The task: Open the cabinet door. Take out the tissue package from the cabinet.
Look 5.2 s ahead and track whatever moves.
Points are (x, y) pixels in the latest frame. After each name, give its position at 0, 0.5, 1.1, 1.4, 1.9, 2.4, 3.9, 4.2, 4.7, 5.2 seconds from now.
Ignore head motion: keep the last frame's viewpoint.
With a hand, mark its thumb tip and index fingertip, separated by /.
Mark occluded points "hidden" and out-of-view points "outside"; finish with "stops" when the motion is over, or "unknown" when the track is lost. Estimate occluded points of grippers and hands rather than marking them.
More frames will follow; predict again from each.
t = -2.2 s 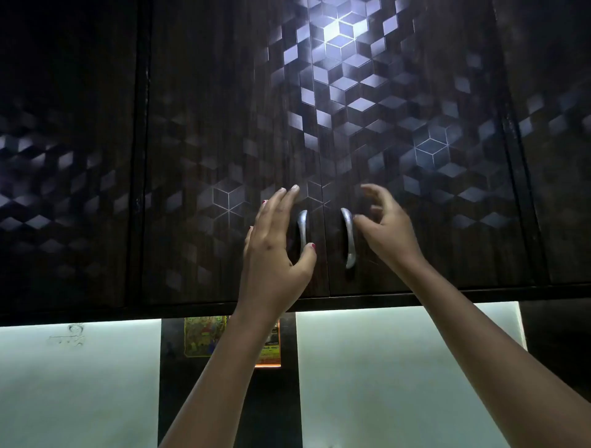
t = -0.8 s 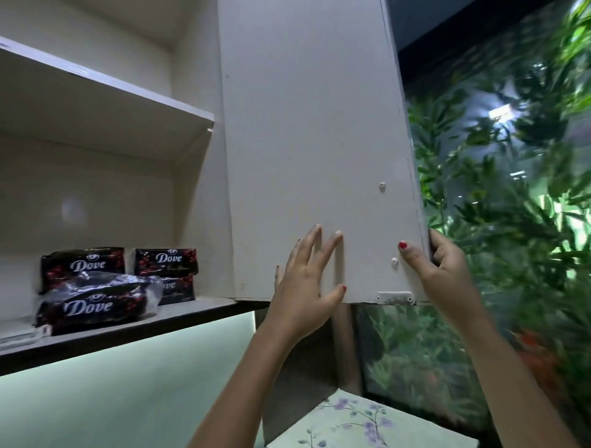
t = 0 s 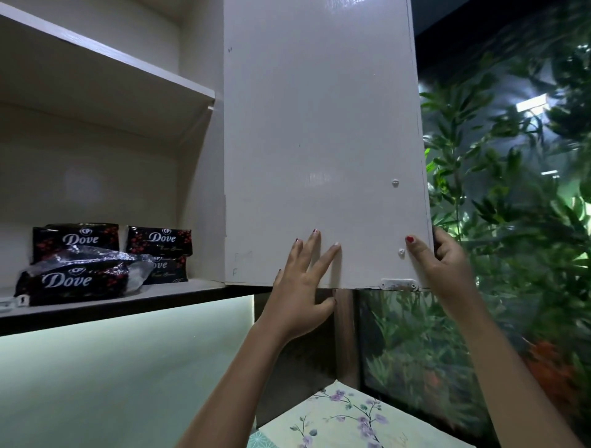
dark patterned cabinet door, right-hinged: (325, 143) (326, 141) (195, 142) (195, 142) (195, 142) (195, 142) hidden hidden hidden hidden
black and clear Dove plastic wrapper: (81, 277) (81, 277) (81, 277) (81, 277) (81, 277) (81, 277) (81, 277) (81, 277) (53, 277) (42, 289)
left hand: (337, 294)/(340, 239) (333, 294)/(343, 244) outside/(12, 215) outside outside outside unknown
right hand: (400, 235)/(404, 228) (406, 237)/(434, 212) (35, 259)/(49, 231) outside outside outside outside outside (89, 260)/(111, 246) (106, 258)/(121, 251)

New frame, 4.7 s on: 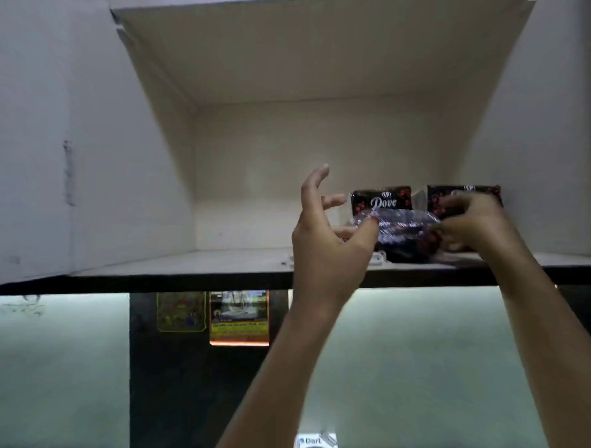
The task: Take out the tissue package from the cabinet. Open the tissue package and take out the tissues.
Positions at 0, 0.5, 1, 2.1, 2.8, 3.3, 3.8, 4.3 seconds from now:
black and clear Dove plastic wrapper: (403, 235) (467, 239) (486, 413) outside outside outside stops
stack of white tissues: hidden hidden (502, 397) outside outside outside stops
white Dart tissue box: (316, 441) (316, 441) (316, 441) (316, 441) (316, 441) outside outside outside
left hand: (374, 220)/(337, 168) (412, 261)/(403, 263) (430, 437)/(429, 420) outside outside outside outside outside
right hand: (424, 219)/(437, 204) (511, 207)/(541, 195) outside outside outside outside outside outside

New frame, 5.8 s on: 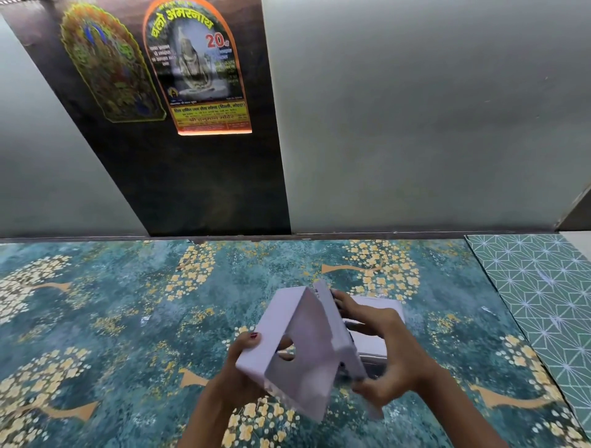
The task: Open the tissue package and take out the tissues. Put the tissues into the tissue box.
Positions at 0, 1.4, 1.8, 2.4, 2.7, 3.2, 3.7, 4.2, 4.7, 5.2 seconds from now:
stack of white tissues: (374, 328) (370, 330) (377, 328) (292, 308) (262, 323) (265, 328) (273, 349) (280, 352) (273, 354) (272, 352)
white Dart tissue box: (291, 351) (265, 352) stops
square white tissue box lid: (344, 342) (450, 353) stops
left hand: (271, 347)/(300, 345) (364, 327)/(345, 326) (372, 325)/(349, 321) (275, 304)/(278, 307) (259, 318)/(253, 309) (250, 309)/(236, 288) (251, 347)/(238, 316) (270, 356)/(273, 321) (269, 370)/(268, 324) (285, 372)/(268, 332)
right hand: (337, 383)/(321, 287) (382, 323)/(401, 307) (390, 324)/(405, 306) (317, 290)/(311, 296) (279, 330)/(280, 330) (291, 324)/(296, 297) (303, 332)/(291, 306) (302, 344)/(297, 319) (283, 361)/(278, 327) (280, 363)/(277, 328)

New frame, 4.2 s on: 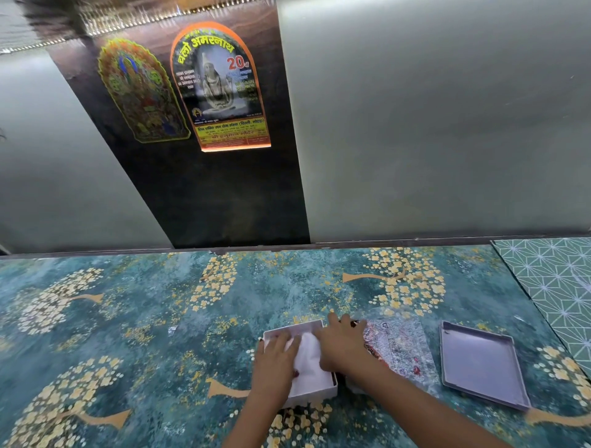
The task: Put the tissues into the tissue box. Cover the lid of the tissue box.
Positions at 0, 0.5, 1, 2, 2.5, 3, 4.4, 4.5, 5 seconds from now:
white Dart tissue box: (300, 368) (300, 368) (300, 368) (307, 367) (320, 383) (315, 383) (340, 297) (354, 280) (356, 265)
square white tissue box lid: (483, 364) (483, 364) (483, 364) (479, 315) (319, 354) (314, 361) hidden hidden hidden
left hand: (295, 366)/(297, 330) (295, 380)/(292, 334) (310, 383)/(291, 342) (267, 360)/(270, 335) (283, 342)/(284, 333) (291, 354)/(277, 332) (334, 301)/(337, 301) (320, 291)/(328, 291) (319, 276)/(324, 276)
right hand: (326, 354)/(321, 329) (308, 372)/(301, 337) (305, 373)/(300, 338) (488, 334)/(487, 331) (349, 336)/(336, 336) (338, 345)/(335, 318) (357, 290)/(351, 299) (366, 275)/(368, 283) (362, 302)/(370, 284)

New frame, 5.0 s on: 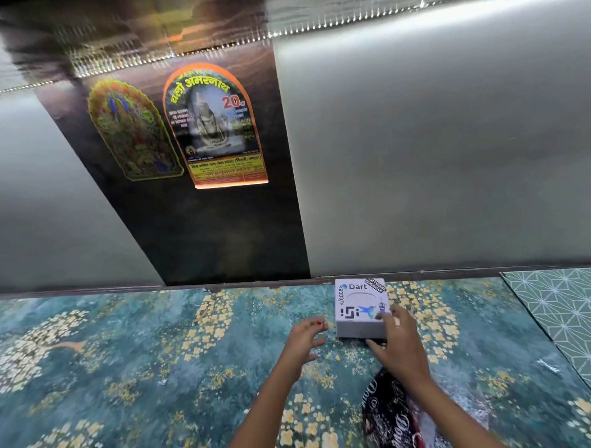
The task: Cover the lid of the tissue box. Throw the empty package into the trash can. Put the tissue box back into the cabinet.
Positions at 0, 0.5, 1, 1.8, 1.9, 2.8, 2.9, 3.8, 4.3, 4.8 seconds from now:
black and clear Dove plastic wrapper: (411, 414) (411, 414) (411, 414) outside outside hidden hidden outside hidden hidden
white Dart tissue box: (362, 308) (354, 284) stops
left hand: (323, 323)/(329, 322) (326, 309)/(332, 310) (371, 388)/(359, 350) outside/(395, 447) outside unknown
right hand: (371, 349)/(378, 328) (356, 338)/(342, 305) (376, 382)/(385, 332) outside/(398, 443) outside unknown

